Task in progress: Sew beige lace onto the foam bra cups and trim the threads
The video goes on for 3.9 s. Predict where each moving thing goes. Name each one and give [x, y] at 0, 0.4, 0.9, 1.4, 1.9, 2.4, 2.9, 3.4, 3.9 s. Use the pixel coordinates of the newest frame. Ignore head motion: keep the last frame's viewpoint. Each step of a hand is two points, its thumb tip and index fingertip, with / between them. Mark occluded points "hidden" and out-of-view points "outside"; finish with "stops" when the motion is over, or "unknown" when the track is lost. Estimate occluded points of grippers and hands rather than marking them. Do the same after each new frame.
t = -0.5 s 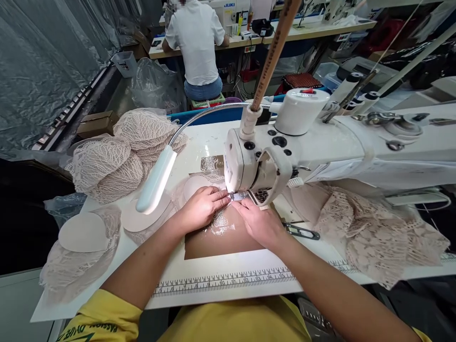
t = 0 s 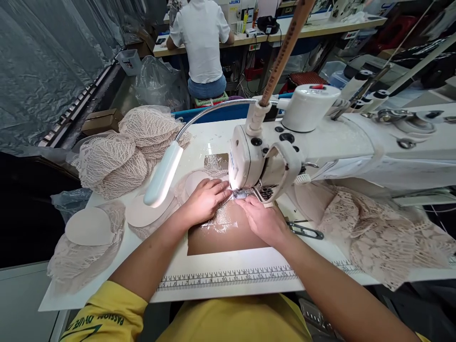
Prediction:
foam bra cup with beige lace: [201, 192] [215, 223] [215, 225] [213, 216] [212, 205] [211, 202] [210, 199] stops
left hand: [222, 200]/[231, 192] [223, 211]/[220, 207] [226, 216]/[235, 204] [224, 214]/[236, 203] [228, 207]/[235, 201] [231, 209]/[236, 202] [232, 213]/[235, 201] [226, 209]/[231, 205] [228, 213]/[228, 210]
right hand: [249, 209]/[236, 201] [249, 207]/[238, 202] [249, 209]/[237, 204] [249, 209]/[236, 202] [247, 208]/[235, 200] [246, 209]/[235, 203] [247, 207]/[236, 199] [247, 212]/[235, 209] [245, 216]/[235, 214]

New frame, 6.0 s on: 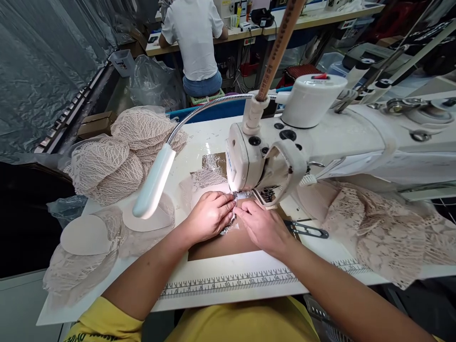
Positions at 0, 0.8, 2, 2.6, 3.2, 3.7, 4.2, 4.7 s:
left hand: [233, 215]/[238, 204] [230, 219]/[229, 216] [232, 220]/[236, 214] [234, 215]/[238, 207] [227, 211]/[229, 212] [224, 213]/[229, 210] [231, 218]/[236, 209] [228, 207]/[233, 199]
right hand: [246, 215]/[234, 209] [250, 213]/[237, 208] [241, 214]/[236, 217] [249, 213]/[237, 212] [244, 207]/[238, 198] [238, 207]/[235, 208] [246, 213]/[236, 212] [245, 209]/[233, 201]

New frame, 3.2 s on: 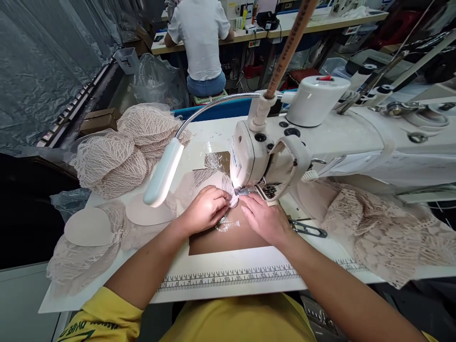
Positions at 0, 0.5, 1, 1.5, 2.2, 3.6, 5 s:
foam bra cup with beige lace: [207, 189] [206, 189] [205, 187] [203, 186] [198, 176] [203, 168] [203, 168]
foam bra cup with beige lace: [148, 217] [148, 217] [148, 217] [148, 217] [148, 217] [190, 255] [223, 229]
left hand: [229, 208]/[231, 208] [226, 210]/[230, 207] [232, 214]/[237, 206] [229, 204]/[234, 197] [212, 186]/[210, 173] [197, 250]/[207, 233] [216, 192]/[219, 193]
right hand: [245, 205]/[239, 196] [239, 205]/[236, 206] [247, 210]/[237, 209] [246, 207]/[234, 199] [245, 208]/[235, 201] [248, 211]/[236, 206] [243, 215]/[237, 212]

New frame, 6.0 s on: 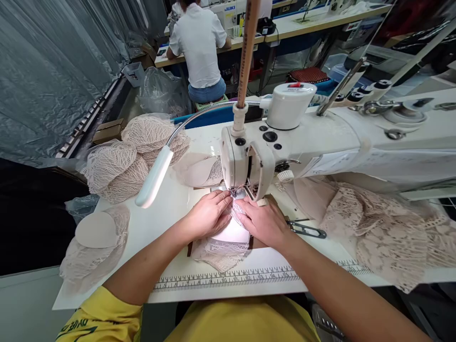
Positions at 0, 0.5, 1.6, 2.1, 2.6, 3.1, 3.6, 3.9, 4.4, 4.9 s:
foam bra cup with beige lace: [222, 232] [220, 228] [214, 223] [212, 223] [213, 224] [212, 223] [211, 218] stops
left hand: [232, 214]/[236, 200] [225, 216]/[230, 205] [231, 217]/[234, 211] [230, 206]/[229, 211] [229, 207]/[228, 212] [229, 210]/[229, 212] [225, 204]/[228, 202] [231, 214]/[235, 208] [207, 197]/[200, 196] [214, 210]/[211, 208]
right hand: [240, 212]/[236, 203] [243, 208]/[238, 200] [245, 209]/[238, 213] [238, 209]/[240, 215] [240, 206]/[236, 212] [243, 209]/[241, 214] [246, 205]/[236, 199] [247, 206]/[236, 203] [240, 216]/[232, 216] [231, 231]/[229, 224]

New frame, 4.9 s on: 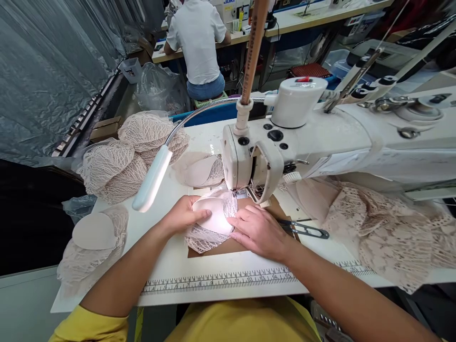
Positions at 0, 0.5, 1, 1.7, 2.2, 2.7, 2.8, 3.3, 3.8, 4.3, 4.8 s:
foam bra cup with beige lace: [212, 219] [211, 216] [209, 217] [210, 216] [211, 212] [213, 206] [212, 205] [211, 201] stops
left hand: [214, 211]/[211, 209] [212, 206]/[213, 195] [225, 217]/[236, 210] [223, 215]/[234, 204] [225, 213]/[234, 204] [227, 210]/[234, 200] [228, 209]/[233, 198] [223, 222]/[228, 200] [212, 200]/[206, 209] [214, 221]/[216, 218] [214, 232]/[224, 228]
right hand: [232, 232]/[230, 225] [233, 230]/[232, 225] [245, 212]/[235, 209] [245, 209]/[235, 206] [245, 207]/[235, 204] [248, 208]/[236, 205] [248, 208]/[235, 202] [247, 209]/[234, 205] [242, 217]/[232, 218] [234, 233]/[220, 235] [244, 216]/[233, 213]

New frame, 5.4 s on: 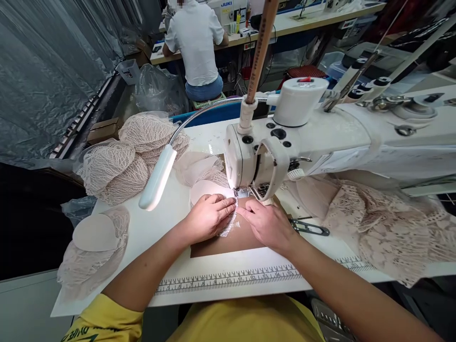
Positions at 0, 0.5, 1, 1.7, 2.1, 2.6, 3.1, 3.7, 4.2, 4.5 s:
foam bra cup with beige lace: [213, 200] [213, 199] [212, 199] [212, 198] [212, 197] [212, 199] [213, 197] [210, 190] [208, 183] [207, 183]
left hand: [231, 217]/[238, 208] [232, 216]/[238, 204] [230, 215]/[236, 205] [229, 224]/[235, 216] [231, 225]/[237, 220] [230, 217]/[236, 208] [231, 212]/[236, 202] [226, 210]/[237, 203] [223, 203]/[234, 197] [222, 202]/[232, 194]
right hand: [252, 214]/[239, 212] [252, 214]/[237, 210] [253, 213]/[238, 208] [249, 221]/[237, 222] [251, 219]/[240, 221] [248, 225]/[240, 226] [248, 223]/[244, 227] [251, 211]/[239, 207] stops

